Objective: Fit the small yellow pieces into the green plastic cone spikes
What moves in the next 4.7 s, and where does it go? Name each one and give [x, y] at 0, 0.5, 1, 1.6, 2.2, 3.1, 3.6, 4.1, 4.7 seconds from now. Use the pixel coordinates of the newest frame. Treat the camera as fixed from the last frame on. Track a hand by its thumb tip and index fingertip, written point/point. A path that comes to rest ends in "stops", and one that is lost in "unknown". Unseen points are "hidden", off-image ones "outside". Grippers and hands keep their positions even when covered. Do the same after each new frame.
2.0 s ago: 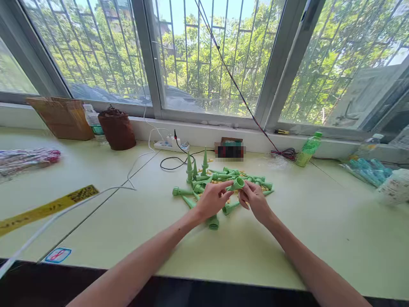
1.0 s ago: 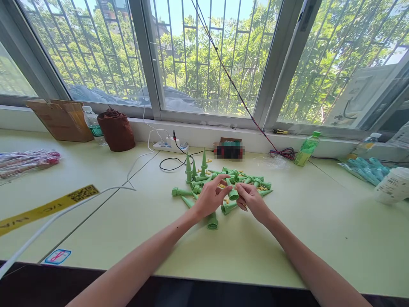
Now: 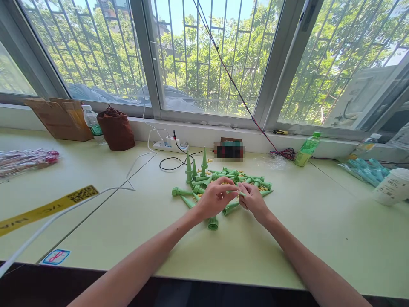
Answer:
green plastic cone spike: [235, 192] [236, 189] [237, 185] [236, 184] [235, 184] [237, 189] stops
left hand: [238, 193]/[242, 193] [240, 199]/[240, 197] [237, 196]/[237, 183] [233, 193]/[236, 182] [231, 184]/[235, 179] [234, 186]/[233, 182] [237, 193]/[233, 178] [237, 197]/[235, 175] [237, 196]/[239, 179]
right hand: [237, 182]/[242, 194] [240, 179]/[245, 192] [244, 178]/[246, 191] [244, 178]/[245, 192] [241, 180]/[244, 193] [240, 182]/[242, 193] stops

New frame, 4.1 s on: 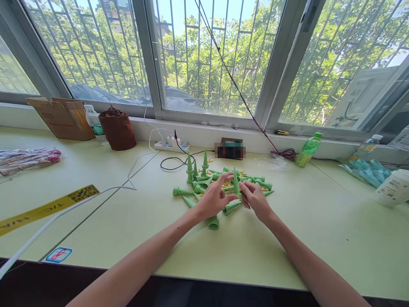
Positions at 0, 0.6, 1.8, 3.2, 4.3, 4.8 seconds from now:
left hand: [237, 197]/[235, 175] [237, 197]/[240, 179] [235, 196]/[238, 182] [235, 191]/[233, 174] [241, 199]/[240, 186] [235, 196]/[236, 185]
right hand: [238, 183]/[242, 193] [238, 182]/[243, 191] [244, 179]/[248, 190] [237, 184]/[241, 193] [245, 178]/[249, 189] [245, 179]/[248, 189]

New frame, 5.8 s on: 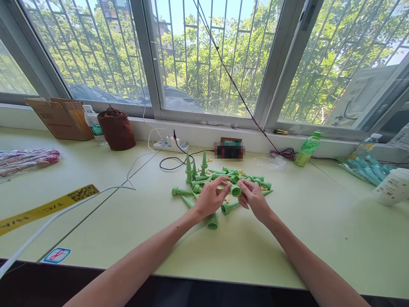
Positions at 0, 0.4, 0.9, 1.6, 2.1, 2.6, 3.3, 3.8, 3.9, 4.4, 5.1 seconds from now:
left hand: [233, 186]/[232, 183] [234, 189]/[232, 179] [233, 192]/[237, 181] [234, 192]/[233, 194] [236, 190]/[230, 198] [236, 193]/[228, 199] [238, 194]/[230, 198] [238, 191]/[228, 198] [238, 192]/[229, 199] [235, 195]/[233, 197] [236, 193]/[227, 198]

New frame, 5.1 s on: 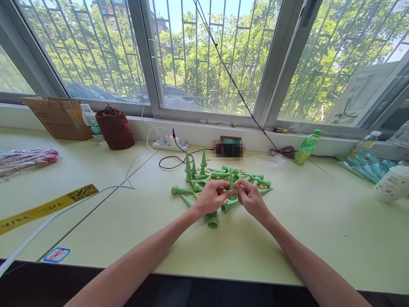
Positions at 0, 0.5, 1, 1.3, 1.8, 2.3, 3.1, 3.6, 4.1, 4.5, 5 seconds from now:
green plastic cone spike: [231, 185] [230, 183] [231, 183] [231, 183] [231, 183] [232, 183] [232, 183] [232, 183] [232, 183] [226, 176] [222, 177]
left hand: [236, 192]/[227, 197] [234, 187]/[226, 194] [234, 189]/[226, 195] [235, 189]/[225, 196] [233, 190]/[228, 199] [234, 190]/[226, 196] [234, 190]/[229, 196] [233, 190]/[227, 197] [233, 190]/[228, 197] [230, 181]/[227, 185] [225, 183]/[223, 178]
right hand: [235, 184]/[238, 193] [230, 190]/[235, 193] [228, 193]/[236, 196] [228, 194]/[236, 198] [228, 196]/[234, 199] [226, 194]/[237, 197] [227, 192]/[237, 196] [227, 193]/[236, 197] [227, 194]/[236, 197] [235, 184]/[233, 187] [232, 191]/[232, 196]

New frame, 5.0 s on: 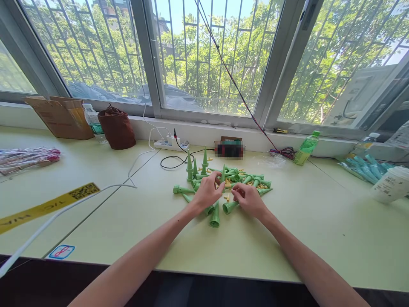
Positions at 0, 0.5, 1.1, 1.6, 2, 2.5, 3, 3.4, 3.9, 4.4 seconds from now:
green plastic cone spike: [222, 177] [228, 170] stops
left hand: [225, 183]/[224, 178] [230, 192]/[235, 183] [230, 192]/[233, 190] [228, 193]/[232, 192] [228, 191]/[229, 195] [227, 188]/[227, 194] [228, 189]/[227, 196] [233, 195]/[230, 199] [232, 196]/[231, 200] [227, 187]/[227, 187]
right hand: [232, 191]/[232, 196] [242, 182]/[241, 186] [243, 183]/[241, 185] [248, 179]/[246, 182] [254, 178]/[253, 180] [251, 187]/[249, 187] [250, 188]/[249, 189] [252, 183]/[252, 186] [242, 181]/[243, 184] [239, 182]/[236, 184]

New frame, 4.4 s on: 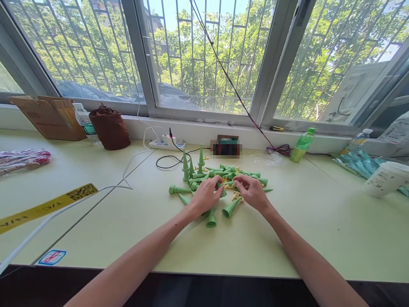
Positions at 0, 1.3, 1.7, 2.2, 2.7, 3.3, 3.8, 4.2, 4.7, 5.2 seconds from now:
small yellow plastic piece: [234, 182] [228, 185] stops
right hand: [235, 181]/[233, 183] [230, 188]/[228, 186] [229, 188]/[229, 189] [228, 189]/[227, 187] [229, 188]/[230, 195] [229, 188]/[232, 196] [228, 189]/[229, 191] [228, 188]/[230, 192] [229, 187]/[233, 197] [229, 190]/[231, 192]

